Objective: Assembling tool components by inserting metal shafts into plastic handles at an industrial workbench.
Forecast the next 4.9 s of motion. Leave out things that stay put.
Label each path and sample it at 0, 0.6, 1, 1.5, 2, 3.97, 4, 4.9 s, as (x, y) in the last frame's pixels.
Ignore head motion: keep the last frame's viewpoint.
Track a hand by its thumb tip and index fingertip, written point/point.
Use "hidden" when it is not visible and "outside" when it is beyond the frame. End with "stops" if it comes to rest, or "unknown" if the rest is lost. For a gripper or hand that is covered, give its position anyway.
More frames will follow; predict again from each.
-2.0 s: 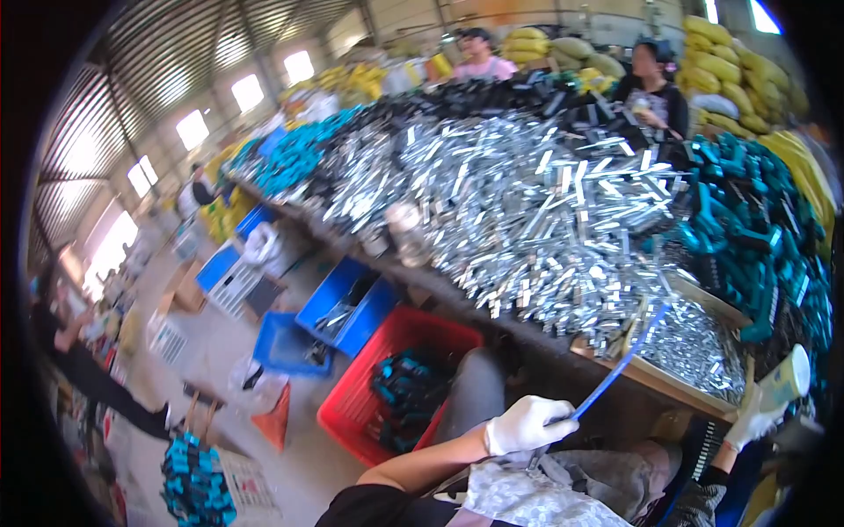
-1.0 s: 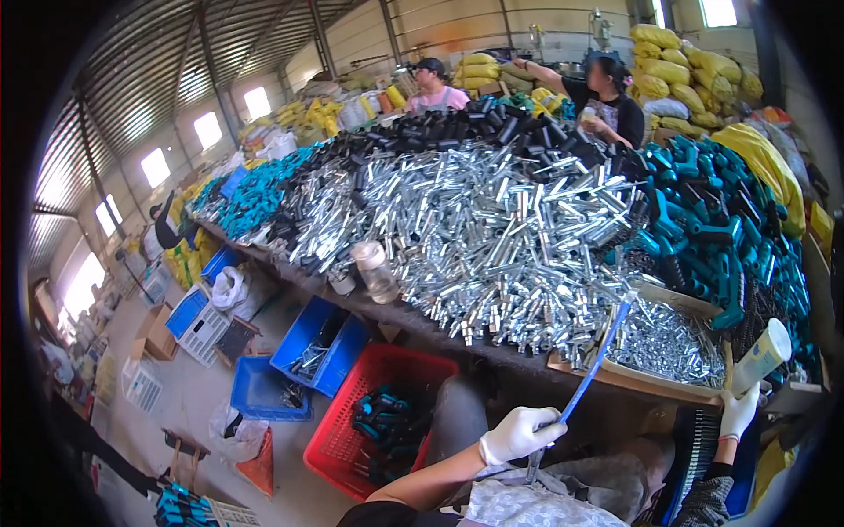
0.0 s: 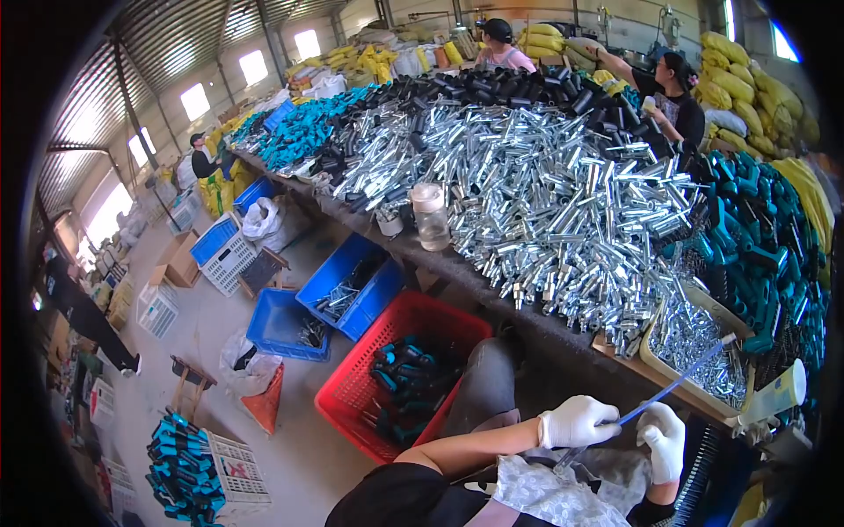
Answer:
blue wrapped straw: (673, 385) (733, 361) (747, 343) (737, 343) (736, 353) stops
metal tube assembly with spring: (568, 460) (562, 454) (559, 451) (594, 403) (615, 402) (613, 438) stops
left hand: (616, 431)/(610, 426) (594, 432)/(592, 432) (580, 422)/(577, 426) (581, 357)/(587, 367) (597, 412)/(606, 395) (596, 446)/(608, 431) (596, 445)/(606, 431) (597, 443)/(598, 430)
right hand: (645, 427)/(643, 409) (718, 379)/(710, 388) (736, 375)/(735, 388) (716, 370)/(719, 367) (626, 405)/(619, 406) (628, 444)/(627, 426) (632, 445)/(633, 428) (660, 524)/(662, 521)

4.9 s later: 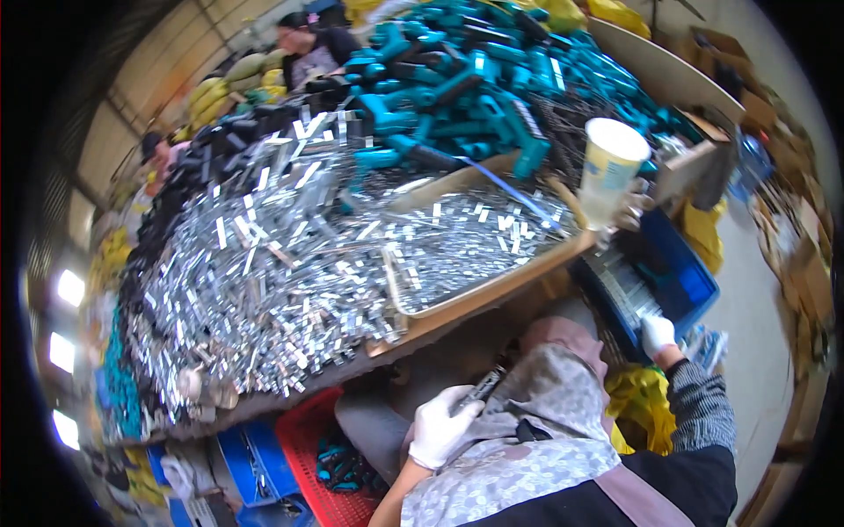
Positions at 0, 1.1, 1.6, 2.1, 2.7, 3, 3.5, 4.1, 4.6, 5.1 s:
metal tube assembly with spring: (477, 393) (390, 393) (402, 395) (409, 395) (417, 392) (418, 389) (393, 389) (379, 398) (396, 415) (421, 420)
thin metal shaft: hidden (436, 396) (444, 395) hidden hidden hidden (435, 397) (421, 407) (450, 370) (477, 368)
left hand: (479, 404)/(470, 391) (401, 409)/(384, 392) (412, 409)/(389, 391) (420, 409)/(398, 389) (428, 406)/(406, 387) (429, 406)/(408, 387) (405, 406)/(385, 391) (387, 411)/(374, 396) (406, 427)/(389, 409) (423, 434)/(411, 414)
right hand: (644, 329)/(643, 326) (443, 400)/(439, 391) (448, 393)/(446, 392) (455, 390)/(452, 390) (460, 384)/(457, 383) (460, 383)/(457, 382) (446, 394)/(439, 397) (437, 410)/(427, 400) (470, 365)/(465, 362) (494, 357)/(492, 351)

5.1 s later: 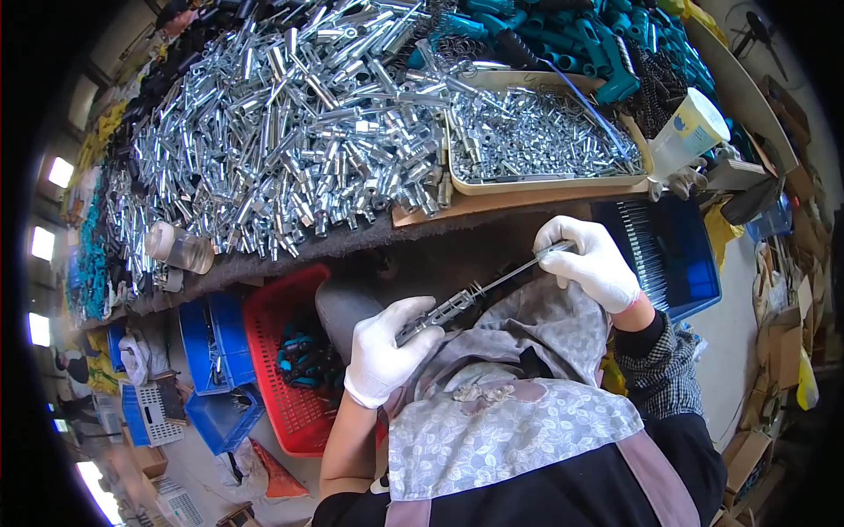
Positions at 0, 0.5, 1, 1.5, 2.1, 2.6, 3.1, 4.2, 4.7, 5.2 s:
metal tube assembly with spring: (438, 315) (457, 320) (461, 308) (447, 305) (447, 302) (431, 295) (433, 298) (436, 312) (436, 336) hidden
thin metal shaft: (520, 269) (507, 290) (497, 279) (477, 281) hidden hidden hidden hidden hidden hidden
teal plastic handle: hidden hidden hidden hidden hidden hidden (591, 5) (507, 258) (475, 317) (476, 327)
left hand: (436, 332)/(427, 305) (457, 336)/(450, 310) (453, 330)/(444, 308) (449, 319)/(439, 299) (445, 316)/(437, 300) (434, 310)/(422, 291) (437, 314)/(424, 294) (432, 329)/(427, 310) (455, 348)/(446, 315) (466, 354)/(459, 320)
right hand: (543, 261)/(540, 256) (502, 305)/(502, 291) (511, 284)/(502, 263) (495, 305)/(480, 280) (488, 294)/(472, 287) (528, 174)/(516, 166) (591, 29)/(591, 30) (532, 251)/(520, 231) (496, 322)/(485, 295) (488, 330)/(478, 300)

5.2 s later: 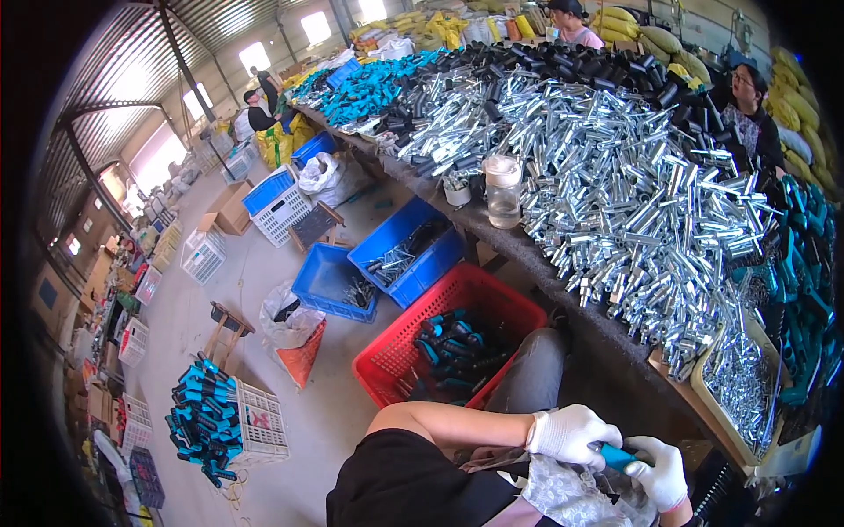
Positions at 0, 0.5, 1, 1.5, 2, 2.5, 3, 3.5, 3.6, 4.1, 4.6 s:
small metal pin: hidden hidden hidden hidden hidden hidden hidden hidden hidden (728, 408) (693, 419)
left hand: (597, 467)/(614, 445) (605, 479)/(633, 454) (606, 465)/(628, 442) (603, 469)/(629, 445) (600, 466)/(626, 441) (602, 468)/(627, 442) (603, 469)/(630, 444) (606, 470)/(633, 446) (606, 470)/(633, 445) (611, 460)/(634, 434) (594, 458)/(614, 437)
right hand: (625, 466)/(630, 445) (625, 463)/(623, 439) (751, 404)/(755, 400) (761, 395)/(765, 389) (762, 389)/(758, 387) (760, 386)/(758, 390) (756, 384)/(755, 388) (747, 390)/(745, 389) (748, 392)/(748, 386) (735, 413)/(729, 406) (641, 455)/(643, 451)

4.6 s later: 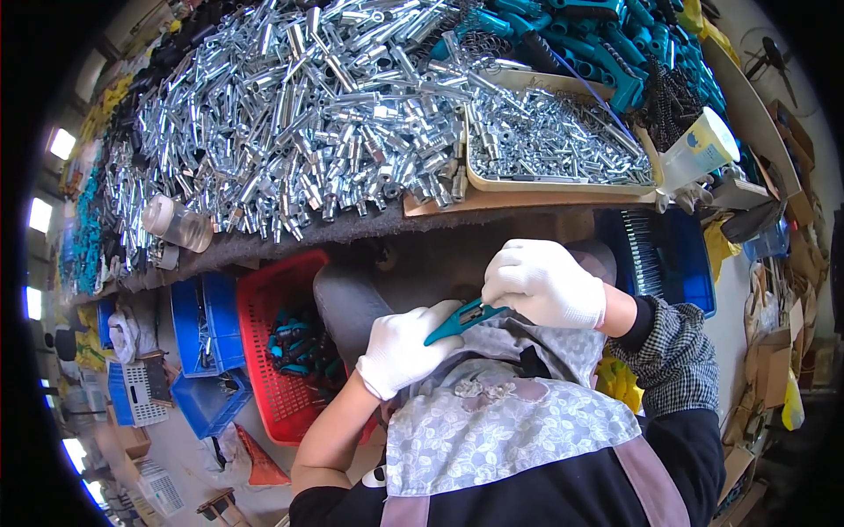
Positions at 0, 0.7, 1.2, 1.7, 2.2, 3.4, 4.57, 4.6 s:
teal plastic handle: (462, 320) (466, 329) (477, 342) (457, 337) (463, 335) (488, 305) (457, 310) (457, 310)
small metal pin: (519, 221) (465, 288) (453, 299) hidden hidden hidden hidden hidden
left hand: (461, 341)/(458, 307) (460, 353)/(454, 321) (483, 362)/(480, 326) (470, 348)/(465, 319) (472, 347)/(465, 323) (475, 329)/(476, 289) (476, 323)/(457, 267) (476, 322)/(456, 269)
right hand: (497, 305)/(493, 301) (478, 288)/(477, 287) (467, 305)/(465, 300) (482, 333)/(481, 331) (483, 329)/(484, 311) (531, 139)/(530, 140) (484, 312)/(481, 294) (483, 311)/(479, 294)

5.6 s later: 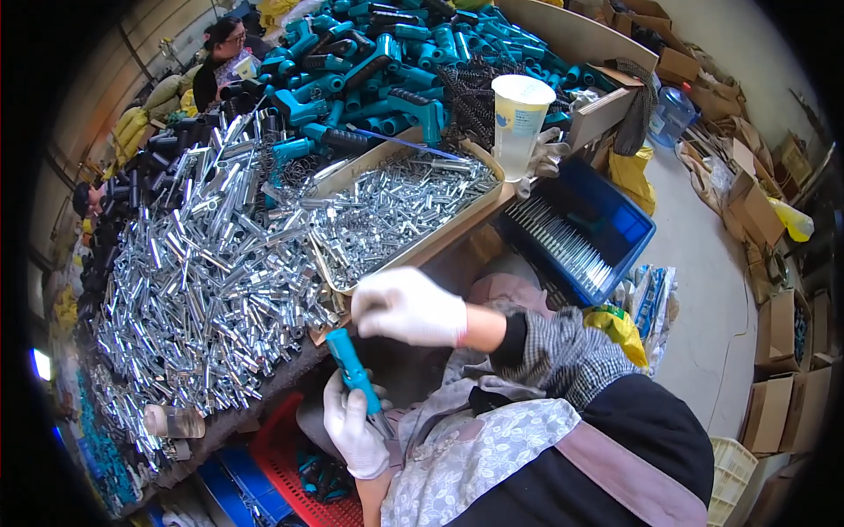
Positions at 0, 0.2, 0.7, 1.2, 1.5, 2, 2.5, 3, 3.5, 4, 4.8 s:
metal tube assembly with spring: (381, 424) (385, 417) (386, 425) (388, 431) stops
left hand: (359, 391)/(350, 367) (363, 386)/(347, 359) (362, 394)/(352, 365) (365, 400)/(349, 369) (363, 405)/(353, 373) (359, 404)/(354, 374) (357, 402)/(352, 373) (356, 404)/(352, 373) (364, 404)/(352, 376) (374, 400)/(354, 377) (362, 400)/(355, 372)
right hand: (362, 327)/(362, 317) (366, 374)/(364, 358) (360, 386)/(361, 363) (360, 391)/(359, 369) (360, 398)/(361, 377) (356, 396)/(358, 371) (354, 393)/(357, 369) (352, 393)/(356, 370) (347, 389)/(358, 369) (348, 389)/(360, 364) (349, 390)/(355, 369)

